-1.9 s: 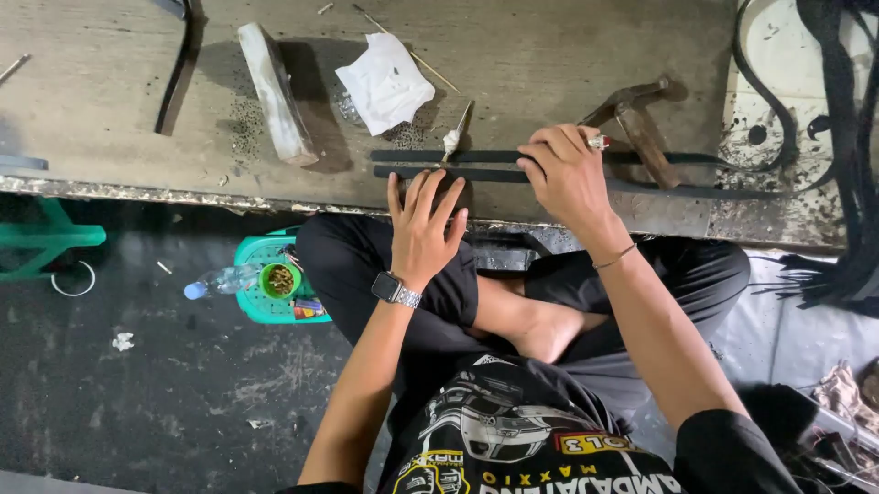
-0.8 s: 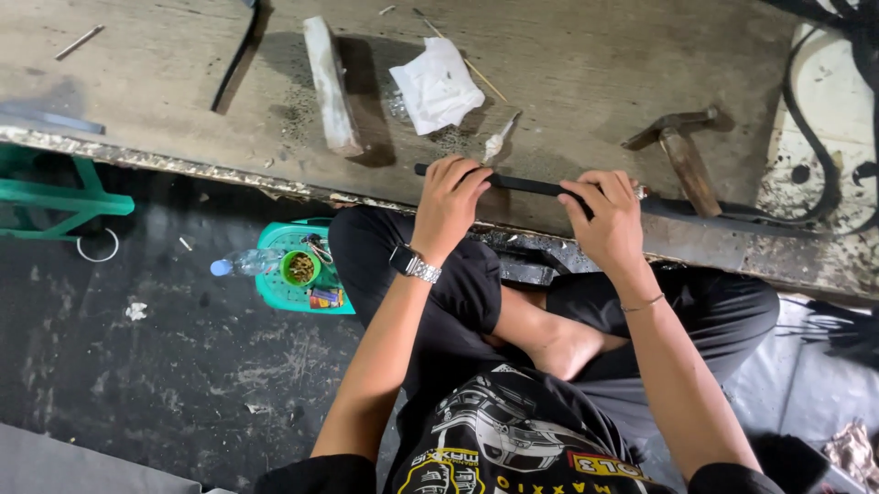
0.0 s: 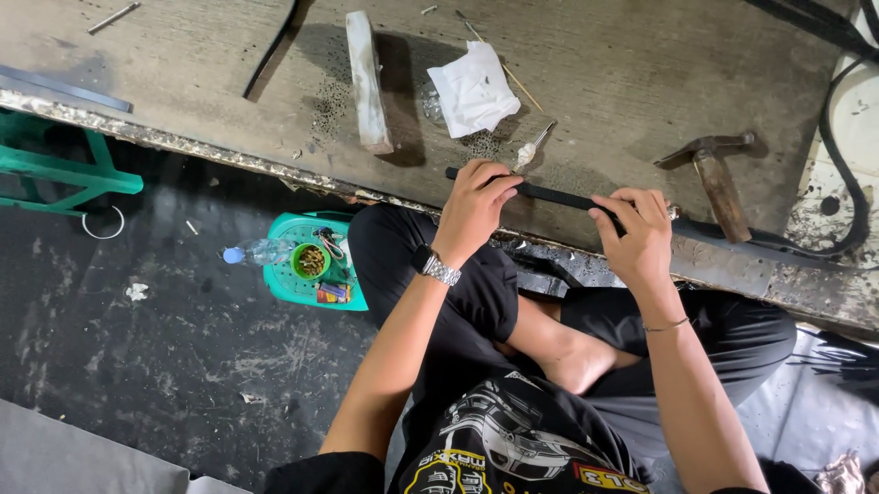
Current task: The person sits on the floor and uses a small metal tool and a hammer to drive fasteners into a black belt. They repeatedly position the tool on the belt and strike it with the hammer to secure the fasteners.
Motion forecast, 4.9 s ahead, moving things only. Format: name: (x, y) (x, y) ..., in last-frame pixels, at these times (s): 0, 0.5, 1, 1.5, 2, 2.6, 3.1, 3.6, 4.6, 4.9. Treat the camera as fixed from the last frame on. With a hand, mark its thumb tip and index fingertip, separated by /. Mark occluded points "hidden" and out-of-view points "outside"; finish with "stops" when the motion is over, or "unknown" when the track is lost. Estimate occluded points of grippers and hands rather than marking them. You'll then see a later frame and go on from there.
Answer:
black belt strap: (689, 225) (690, 226) (740, 232) (788, 256) (802, 257) (718, 239) (731, 240) (778, 244) (692, 226) (683, 225)
right hand: (593, 207)/(596, 199) (595, 207)/(597, 199) (635, 217)/(638, 210) (677, 230)/(686, 223) (696, 228)/(693, 230) (726, 243)/(727, 231) (743, 246)/(743, 237) (674, 233)/(667, 223) (554, 159)/(541, 148) (554, 146)/(546, 148)

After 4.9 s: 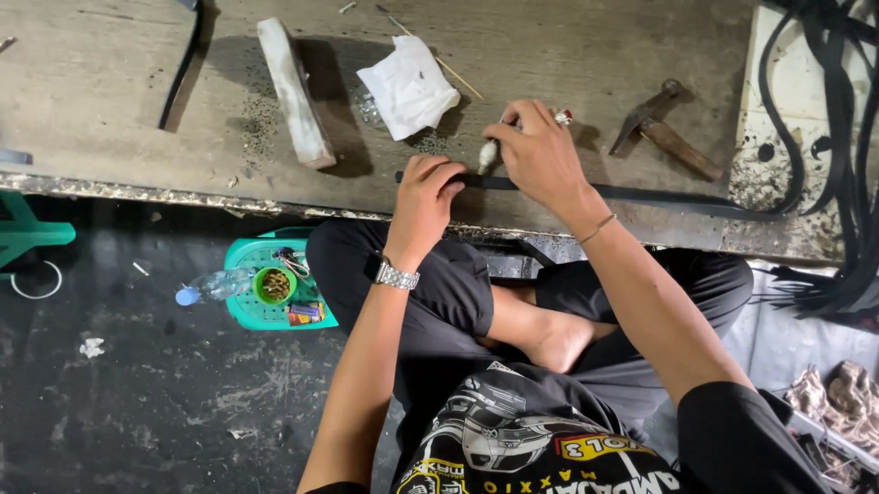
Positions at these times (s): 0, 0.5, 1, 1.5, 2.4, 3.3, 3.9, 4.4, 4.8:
thin wooden stick: (435, 56) (392, 21) (468, 80) (541, 114) (555, 118) (569, 130) (591, 131) (610, 135) (600, 149)
right hand: (503, 133)/(495, 136) (463, 91)/(472, 96) (512, 133)/(504, 123) (491, 153)/(481, 158) (503, 157)/(502, 175) (517, 165)/(517, 180) (536, 165)/(535, 182) (558, 162)/(549, 176) (550, 172)/(548, 184)

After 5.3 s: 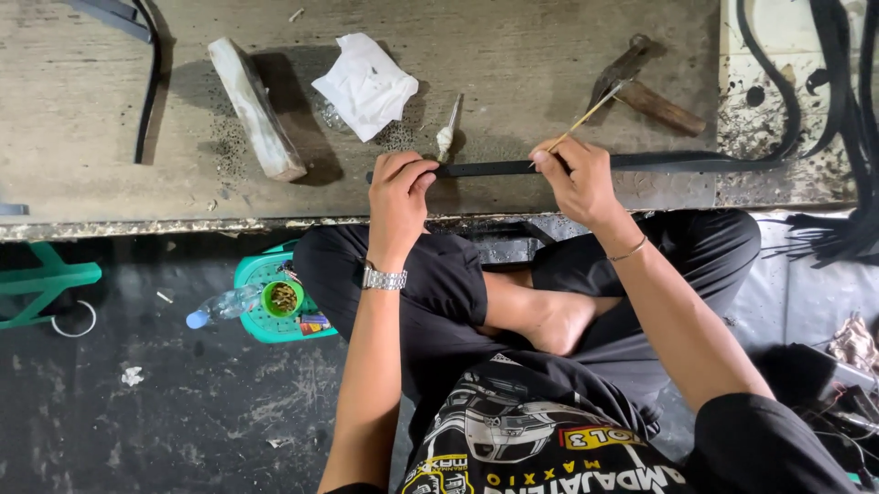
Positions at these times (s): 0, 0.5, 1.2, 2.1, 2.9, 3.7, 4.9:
black belt strap: (629, 159) (633, 159) (641, 157) (668, 154) (692, 149) (635, 161) (649, 150)
black belt strap: (687, 166) (690, 165) (697, 164) (710, 162) (719, 158) (736, 162) (648, 167)
thin wooden stick: (581, 121) (588, 118) (582, 128) (640, 111) (675, 104) (712, 115) (526, 80)
left hand: (430, 163)/(431, 160) (424, 156)/(420, 163) (436, 174)/(433, 174) (431, 163)/(434, 160) (434, 162)/(435, 160) (434, 163)/(434, 158) (405, 173)/(404, 167)
right hand: (539, 152)/(536, 161) (541, 151)/(539, 160) (542, 155)/(544, 166) (582, 143)/(579, 158) (604, 138)/(596, 155) (660, 131)/(643, 138) (512, 130)/(535, 158)

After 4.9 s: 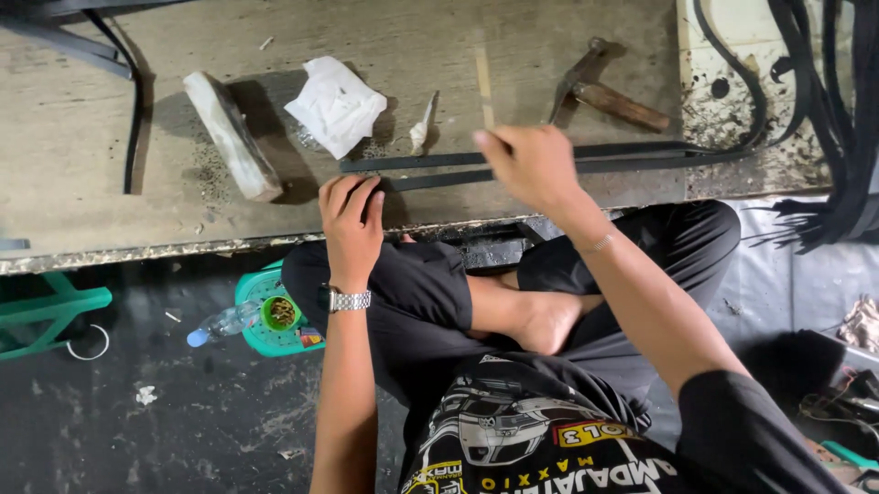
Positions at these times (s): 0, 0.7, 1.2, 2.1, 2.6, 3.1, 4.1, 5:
black belt strap: (611, 166) (601, 117) outside outside outside (572, 10) (482, 83) (481, 87)
small metal punch with white wrapping: (422, 129) (422, 129) (422, 129) (425, 125) (442, 175) (452, 155) (472, 156) (474, 158)
thin wooden stick: (485, 89) (385, 84) stops
left hand: (377, 186)/(376, 181) (453, 200)/(449, 204) (486, 214)/(492, 234) (427, 141)/(410, 136) (449, 179)/(438, 162) (455, 160)/(455, 141) (478, 158)/(478, 148) (480, 158)/(478, 151)
right hand: (477, 138)/(504, 163) (648, 135)/(607, 124) outside/(547, 29) (483, 197)/(485, 149) (480, 203)/(481, 146) (476, 212)/(480, 143) stops

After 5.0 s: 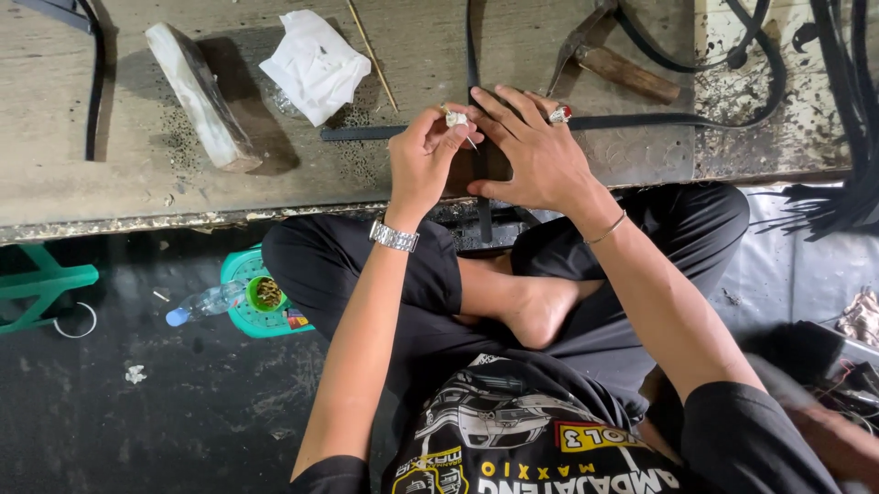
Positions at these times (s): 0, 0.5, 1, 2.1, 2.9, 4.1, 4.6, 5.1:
wooden-handled hammer: (607, 65) (607, 65) (607, 65) (601, 62) (522, 128) (592, 57) stops
small metal punch with white wrapping: (459, 122) (457, 117) (462, 119) (476, 133) (483, 141) (431, 111) (458, 116) (465, 121)
left hand: (468, 125)/(466, 118) (467, 122)/(464, 111) (472, 123)/(464, 121) (486, 146)/(484, 130) (493, 148)/(488, 127) (437, 112)/(441, 101) (468, 123)/(467, 112) (473, 125)/(471, 113)
right hand: (472, 187)/(471, 109) (470, 188)/(470, 106) (471, 186)/(463, 103) (602, 81)/(617, 50) (532, 166)/(561, 161) (477, 174)/(479, 129) (480, 183)/(486, 129) (480, 181)/(488, 129)

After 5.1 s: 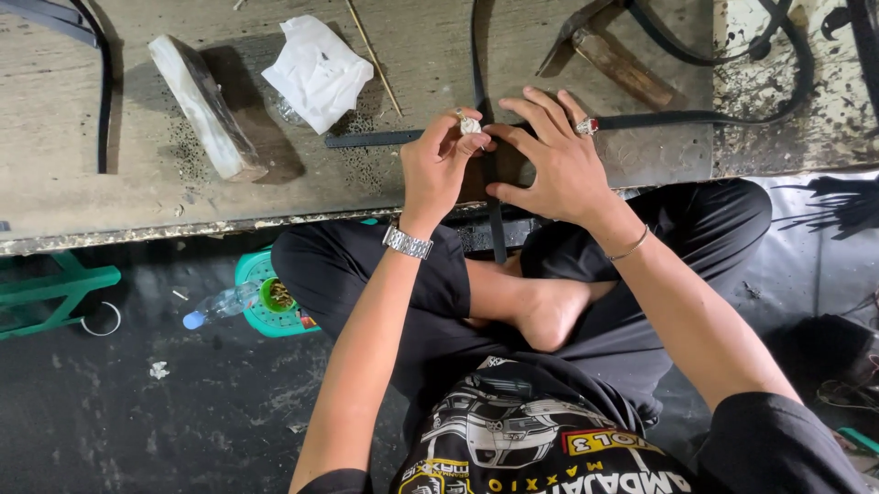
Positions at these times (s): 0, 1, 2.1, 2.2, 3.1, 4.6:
wooden-handled hammer: (604, 55) (605, 54) (594, 69) (604, 46) (606, 52) (558, 118)
small metal punch with white wrapping: (471, 128) (484, 134) (492, 136) (490, 135) (468, 126) (491, 137)
left hand: (479, 131)/(478, 118) (493, 143)/(493, 128) (496, 147)/(495, 132) (495, 146)/(497, 134) (475, 133)/(475, 119) (499, 148)/(494, 133)
right hand: (489, 187)/(496, 133) (597, 75)/(625, 53) (598, 94)/(622, 86) (603, 69)/(631, 52) (489, 189)/(489, 130) (560, 155)/(584, 147)

